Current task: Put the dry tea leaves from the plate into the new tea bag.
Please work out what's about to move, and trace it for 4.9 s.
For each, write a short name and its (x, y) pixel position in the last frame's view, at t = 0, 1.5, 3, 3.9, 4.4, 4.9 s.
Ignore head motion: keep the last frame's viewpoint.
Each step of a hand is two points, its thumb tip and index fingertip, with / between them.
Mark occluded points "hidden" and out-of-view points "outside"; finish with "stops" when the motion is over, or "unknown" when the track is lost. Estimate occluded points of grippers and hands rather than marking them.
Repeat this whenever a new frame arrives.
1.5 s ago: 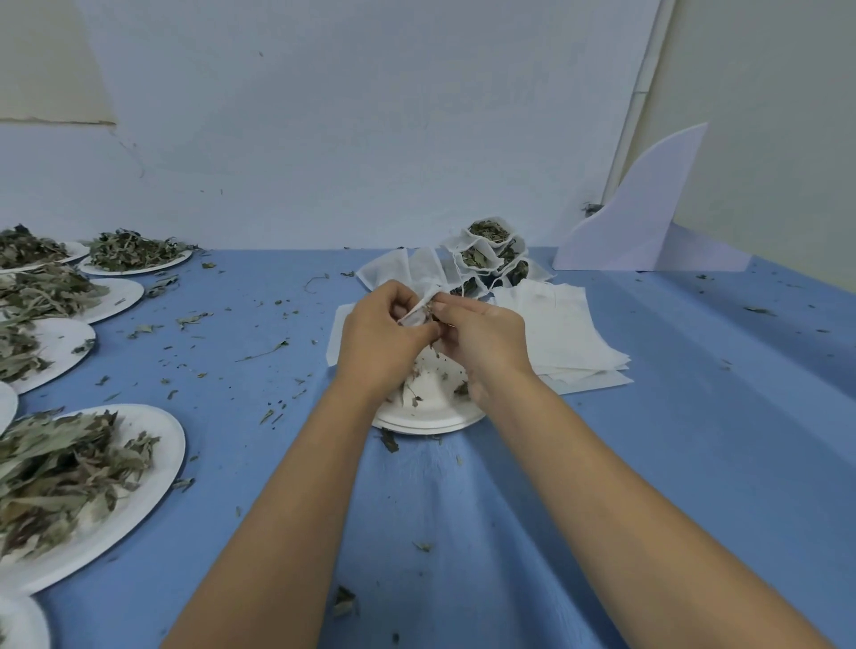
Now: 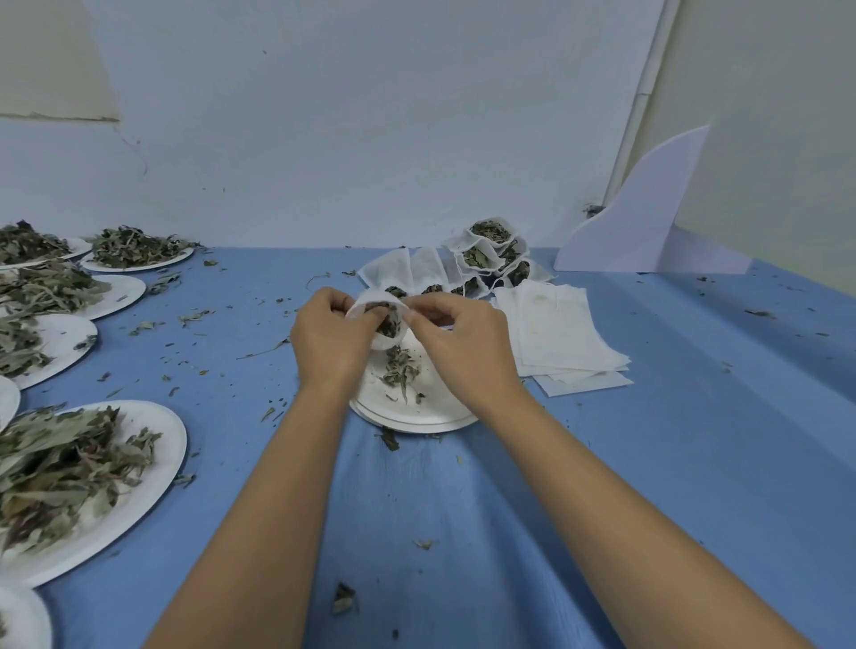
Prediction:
white drawstring tea bag: (380, 317) (361, 283) (353, 283) (372, 292) (401, 304) (427, 315)
small bunch of dry tea leaves: (399, 371) (390, 366) (409, 372) (402, 373) (408, 309) hidden
left hand: (377, 305)/(358, 312) (349, 282)/(336, 288) (342, 274)/(331, 283) (363, 285)/(349, 290) (396, 293)/(394, 299) (449, 337)/(431, 331)
right hand: (410, 311)/(400, 299) (372, 371)/(368, 361) (413, 328)/(413, 329) (416, 367)/(405, 370) (412, 304)/(409, 299) (440, 312)/(437, 321)

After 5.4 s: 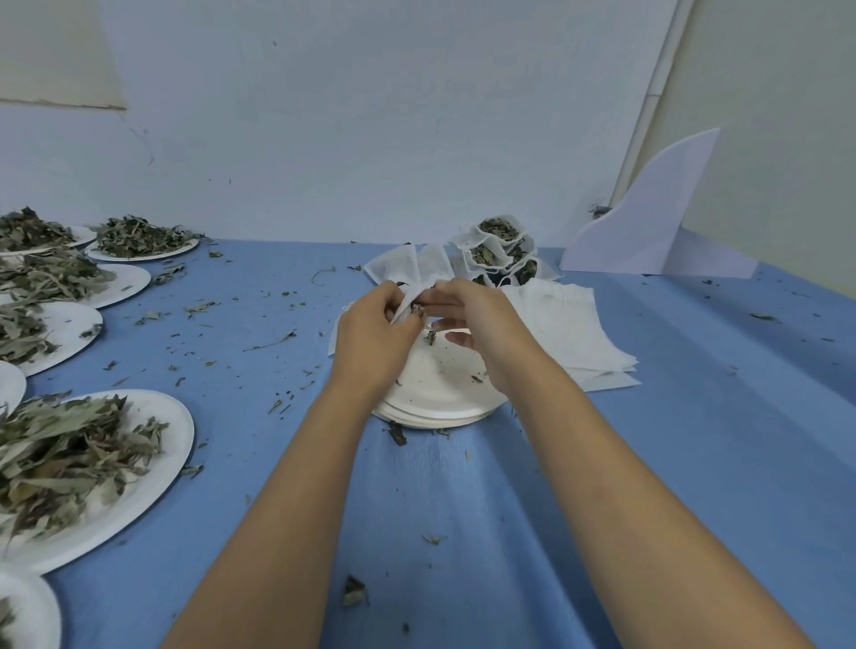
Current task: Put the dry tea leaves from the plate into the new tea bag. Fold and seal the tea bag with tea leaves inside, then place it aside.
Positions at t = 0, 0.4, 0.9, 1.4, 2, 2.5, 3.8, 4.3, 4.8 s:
white drawstring tea bag: (405, 304) (390, 297) (387, 296) (382, 303) (413, 306) (408, 302) (382, 252) (429, 244) (431, 243)
small bunch of dry tea leaves: hidden hidden hidden (384, 303) (414, 304) hidden hidden hidden hidden
left hand: (418, 308)/(403, 320) (383, 307)/(372, 320) (384, 293)/(377, 306) (370, 300)/(368, 307) (405, 299)/(404, 297) (408, 311)/(415, 304) (347, 259)/(368, 239) (404, 257)/(414, 250) (408, 252)/(421, 215)
right hand: (438, 289)/(415, 300) (443, 308)/(424, 307) (438, 345)/(415, 346) (389, 383)/(383, 383) (431, 302)/(420, 296) (420, 310)/(406, 312) (424, 255)/(400, 241) (460, 256)/(446, 251) (505, 262)/(509, 261)

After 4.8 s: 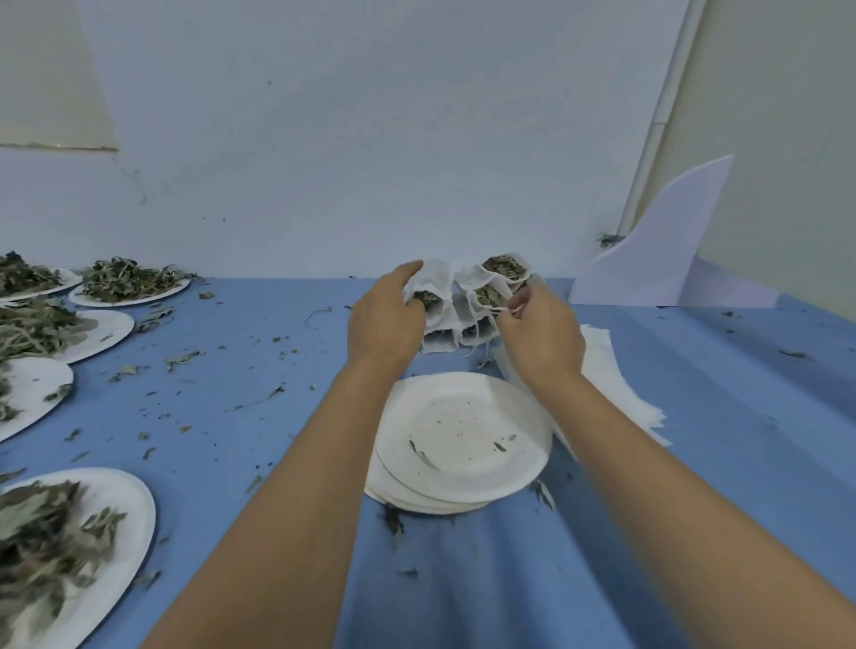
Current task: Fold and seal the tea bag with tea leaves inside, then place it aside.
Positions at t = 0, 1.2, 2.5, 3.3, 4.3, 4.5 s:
white drawstring tea bag: hidden (565, 321) (442, 376) (448, 371) (437, 372) (429, 364)
left hand: (405, 299)/(418, 257) (416, 352)/(441, 328) (414, 314)/(444, 339) (431, 335)/(447, 334) (391, 346)/(412, 334) (353, 347)/(362, 332)
right hand: (511, 306)/(516, 304) (586, 323)/(569, 306) (452, 342)/(435, 344) (468, 366)/(450, 363) (434, 388)/(460, 345) (437, 394)/(465, 356)

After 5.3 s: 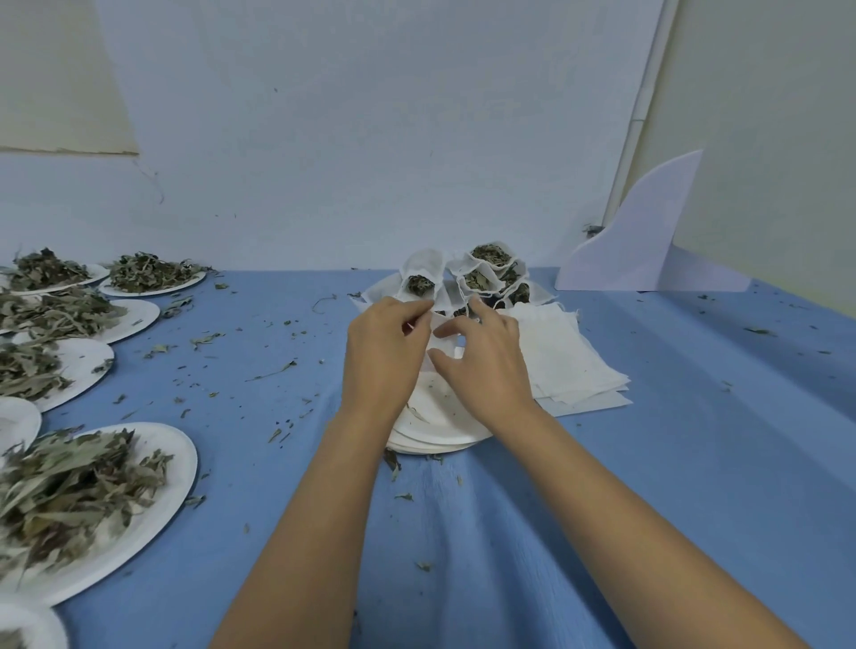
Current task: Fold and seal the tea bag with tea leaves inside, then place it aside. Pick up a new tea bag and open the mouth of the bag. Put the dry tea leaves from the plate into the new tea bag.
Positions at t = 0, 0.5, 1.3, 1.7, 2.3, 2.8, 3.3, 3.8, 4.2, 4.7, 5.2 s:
white drawstring tea bag: (440, 337) (301, 277) (230, 285) (260, 273) (346, 281) (341, 317) (342, 327) (356, 284) (364, 299) (357, 327) (352, 326)
white paper plate: (80, 511) (80, 511) (210, 460) (260, 413) (446, 384) (433, 388) (410, 387) (370, 398) stops
heap of dry tea leaves: (72, 494) (72, 494) (210, 441) (261, 398) (442, 368) (430, 373) (409, 372) (392, 377) (392, 377) (392, 377) (384, 376)
left hand: (424, 309)/(431, 300) (262, 240)/(275, 238) (181, 251)/(195, 248) (208, 236)/(222, 234) (306, 260)/(315, 254) (306, 308)/(314, 302) (329, 336)/(330, 329) (332, 275)/(339, 268) (346, 275)/(353, 269) (329, 295)/(337, 295) (322, 297)/(335, 296)
right hand: (431, 347)/(436, 326) (304, 378)/(301, 384) (262, 403)/(273, 402) (331, 372)/(334, 376) (512, 351)/(528, 353) (490, 350)/(498, 355) (468, 348)/(458, 342) (380, 280)/(367, 273) (354, 312)/(359, 273) (384, 307)/(380, 288) (370, 363)/(373, 315)

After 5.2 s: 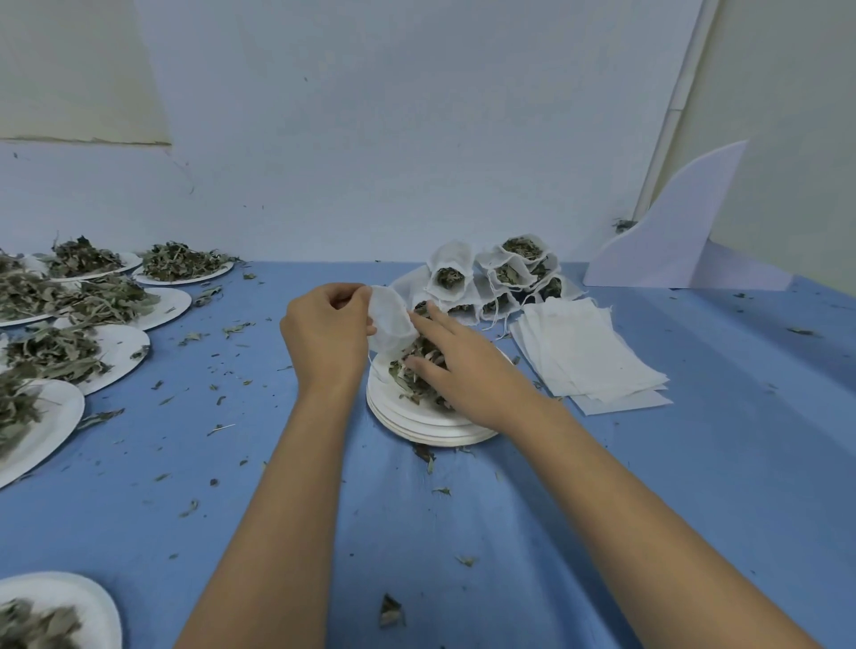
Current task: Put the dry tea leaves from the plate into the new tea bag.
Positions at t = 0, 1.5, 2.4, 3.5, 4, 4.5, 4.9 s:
white drawstring tea bag: (388, 317) (390, 308) (387, 299) (399, 281) (417, 268) (399, 274) (406, 278)
heap of dry tea leaves: (420, 368) (423, 362) (444, 348) (452, 352) (465, 358) (459, 366) (461, 367)
left hand: (359, 287)/(372, 286) (352, 282)/(365, 280) (355, 285)/(365, 284) (432, 293)/(435, 291) (469, 338)/(459, 311) (452, 333)/(434, 317) (439, 339)/(433, 331)
right hand: (405, 355)/(407, 307) (397, 352)/(450, 325) (448, 313)/(453, 308) (462, 310)/(460, 300) (465, 316)/(457, 304) (448, 326)/(451, 339) (470, 308)/(450, 311)

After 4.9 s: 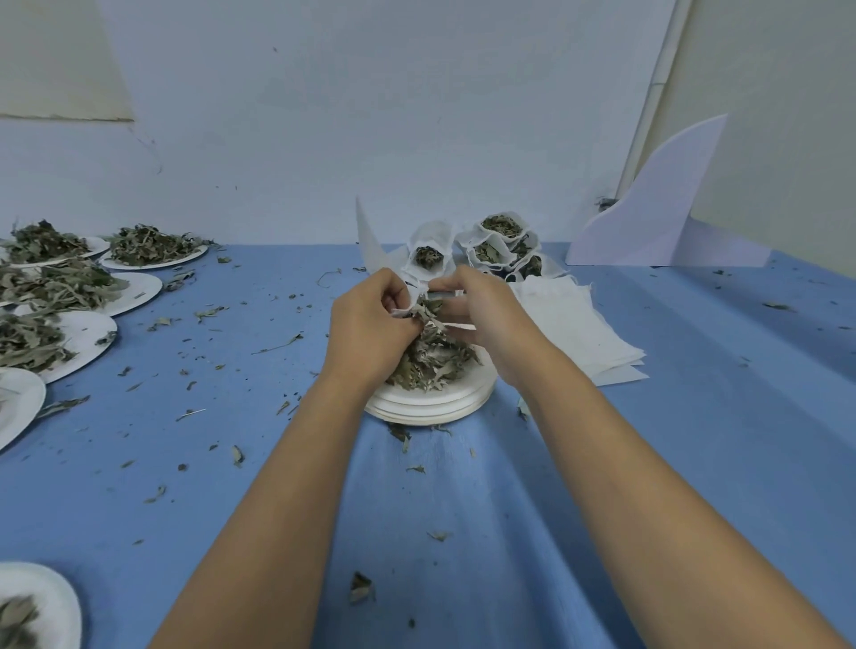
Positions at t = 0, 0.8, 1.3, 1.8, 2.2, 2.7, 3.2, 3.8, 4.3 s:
white drawstring tea bag: (379, 256) (385, 256) (388, 253) (391, 249) (403, 258) (418, 264) (387, 273) (403, 276) (415, 279)
heap of dry tea leaves: (431, 344) (427, 342) (420, 358) stops
left hand: (414, 318)/(407, 309) (440, 322)/(412, 311) (418, 321)/(402, 312) (380, 310)/(381, 302) (372, 305)/(380, 301) (420, 304)/(416, 287) (395, 293)/(379, 295) (419, 287)/(394, 291) (415, 290)/(401, 286)
right hand: (445, 286)/(425, 289) (432, 298)/(430, 282) (445, 287)/(434, 273) (421, 300)/(412, 301) (414, 304)/(411, 304) (430, 289)/(439, 288) (418, 302)/(408, 290) (419, 295)/(415, 277) (416, 301)/(433, 290)

